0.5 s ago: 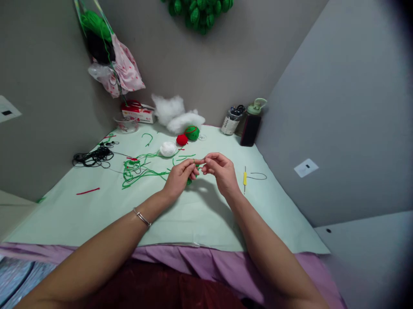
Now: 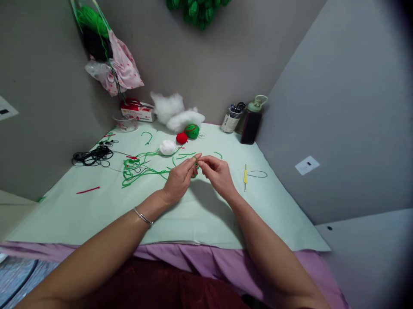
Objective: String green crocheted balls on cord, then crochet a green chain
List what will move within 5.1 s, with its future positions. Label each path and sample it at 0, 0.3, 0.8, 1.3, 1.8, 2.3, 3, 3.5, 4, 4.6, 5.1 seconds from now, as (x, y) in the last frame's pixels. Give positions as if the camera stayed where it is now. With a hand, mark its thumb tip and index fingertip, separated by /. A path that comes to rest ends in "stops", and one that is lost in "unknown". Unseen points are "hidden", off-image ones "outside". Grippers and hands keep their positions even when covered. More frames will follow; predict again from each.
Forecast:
left hand: (195, 166)/(203, 154) (195, 165)/(203, 154) (195, 166)/(202, 155) (197, 170)/(203, 162) (195, 174)/(202, 165) (195, 176)/(201, 171) (199, 171)/(201, 175) (196, 169)/(195, 177) (198, 170)/(201, 173) (199, 162)/(200, 167) (195, 165)/(201, 164)
right hand: (198, 162)/(197, 165) (198, 163)/(196, 166) (198, 164)/(197, 167) (200, 166)/(201, 170) (201, 169)/(202, 172) (201, 171)/(203, 174) (198, 169)/(200, 173) (198, 164)/(200, 169) (199, 164)/(200, 167) (197, 164)/(195, 165) (201, 161)/(198, 167)

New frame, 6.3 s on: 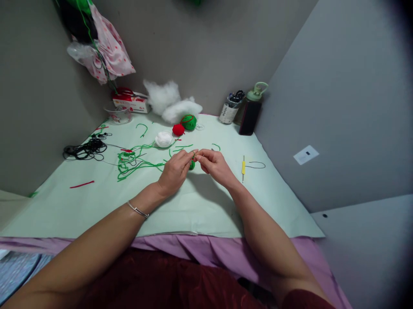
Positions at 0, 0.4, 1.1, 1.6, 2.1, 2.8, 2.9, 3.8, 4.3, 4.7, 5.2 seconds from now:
left hand: (192, 159)/(199, 156) (192, 160)/(199, 156) (191, 160)/(198, 155) (191, 161)/(198, 158) (192, 167)/(198, 158) (188, 170)/(197, 160) (188, 170)/(197, 160) (188, 170)/(197, 161) (188, 171)/(196, 162) (189, 170)/(196, 167) (187, 164)/(190, 164)
right hand: (196, 155)/(196, 162) (196, 154)/(198, 161) (196, 154)/(196, 161) (197, 156)/(198, 163) (198, 161)/(199, 165) (195, 163)/(199, 168) (195, 163)/(199, 168) (194, 164)/(198, 168) (193, 164)/(198, 168) (192, 163)/(197, 168) (192, 167)/(195, 171)

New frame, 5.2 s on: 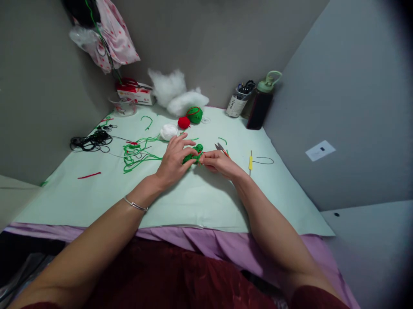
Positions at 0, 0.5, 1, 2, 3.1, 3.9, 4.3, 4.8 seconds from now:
green crocheted ball with yarn tail: hidden hidden hidden (191, 165) (193, 176) (193, 175) (198, 174) (201, 174)
left hand: (194, 158)/(197, 158) (192, 157)/(194, 161) (192, 155)/(193, 160) (193, 147)/(192, 143) (205, 172)/(205, 172) (207, 168)/(204, 174) (206, 167)/(206, 170) (207, 171)/(206, 166)
right hand: (198, 161)/(201, 165) (197, 162)/(201, 167) (198, 162)/(200, 167) (197, 157)/(202, 162) (199, 148)/(206, 148) (202, 144)/(208, 146) (208, 138)/(210, 145) (215, 135)/(215, 141)

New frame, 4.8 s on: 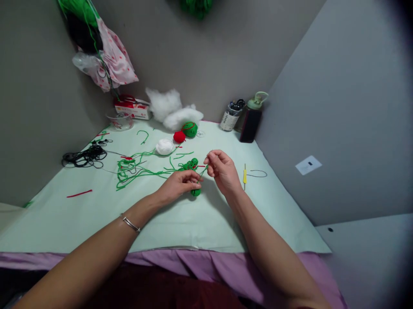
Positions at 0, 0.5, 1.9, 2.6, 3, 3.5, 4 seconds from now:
cluster of green crocheted balls with red beads: (190, 166) (190, 166) (187, 161) (192, 167) (183, 183) (180, 185) (193, 169)
green crocheted ball with yarn tail: (196, 191) (197, 186) (204, 178) (202, 177) (198, 179) stops
left hand: (202, 187)/(200, 182) (195, 173)/(195, 168) (187, 157)/(190, 157) (192, 164)/(194, 155) (190, 162)/(191, 159) (190, 174)/(188, 172) (191, 161)/(193, 156)
right hand: (208, 152)/(209, 157) (207, 154)/(207, 157) (206, 156)/(208, 161) (204, 159)/(208, 162) (202, 159)/(206, 162) stops

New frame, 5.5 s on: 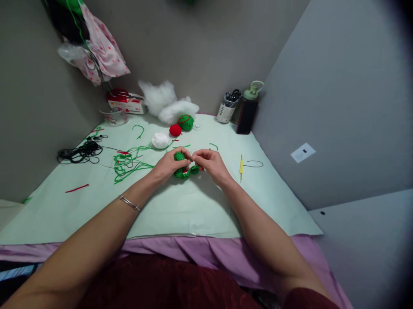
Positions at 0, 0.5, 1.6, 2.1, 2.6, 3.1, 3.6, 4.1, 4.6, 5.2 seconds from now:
green crocheted ball with yarn tail: (195, 169) (195, 169) (194, 169) (193, 168) (193, 169) (193, 168) (193, 169) (191, 168) (188, 167) (191, 178)
left hand: (194, 161)/(189, 158) (194, 155)/(189, 158) (193, 158)/(188, 160) (193, 159)/(187, 160) (193, 159)/(188, 159) (193, 159)/(187, 160) (190, 156)/(185, 158) (190, 152)/(183, 153) (194, 156)/(187, 159) (198, 163)/(190, 166)
right hand: (190, 156)/(192, 159) (193, 153)/(197, 156) (193, 154)/(195, 155) (194, 152)/(198, 152) (194, 151)/(198, 152) (194, 151)/(198, 152) (193, 153)/(197, 155) (193, 152)/(195, 156) (195, 148)/(193, 154) (195, 154)/(197, 155)

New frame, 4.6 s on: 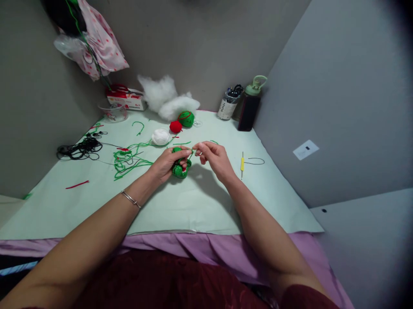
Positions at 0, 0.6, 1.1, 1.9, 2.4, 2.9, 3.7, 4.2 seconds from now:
cluster of green crocheted balls with red beads: (179, 166) (180, 170) (182, 173) (185, 165) (183, 164) (183, 165) (184, 167) (183, 168)
green crocheted ball with yarn tail: (188, 164) (192, 175) (195, 176) (191, 149) (189, 146) (190, 146) (191, 151) (191, 152)
left hand: (195, 153)/(188, 155) (199, 160)/(191, 163) (200, 168)/(194, 169) (194, 147)/(196, 150) (189, 142)/(194, 148) (190, 143)/(194, 148) (191, 143)/(195, 154) (191, 143)/(193, 155)
right hand: (196, 144)/(194, 151) (196, 150)/(198, 152) (202, 145)/(202, 148) (209, 140)/(211, 138) (206, 140)/(208, 142) (205, 141)/(208, 143) (200, 147)/(202, 148) (197, 150)/(200, 152)

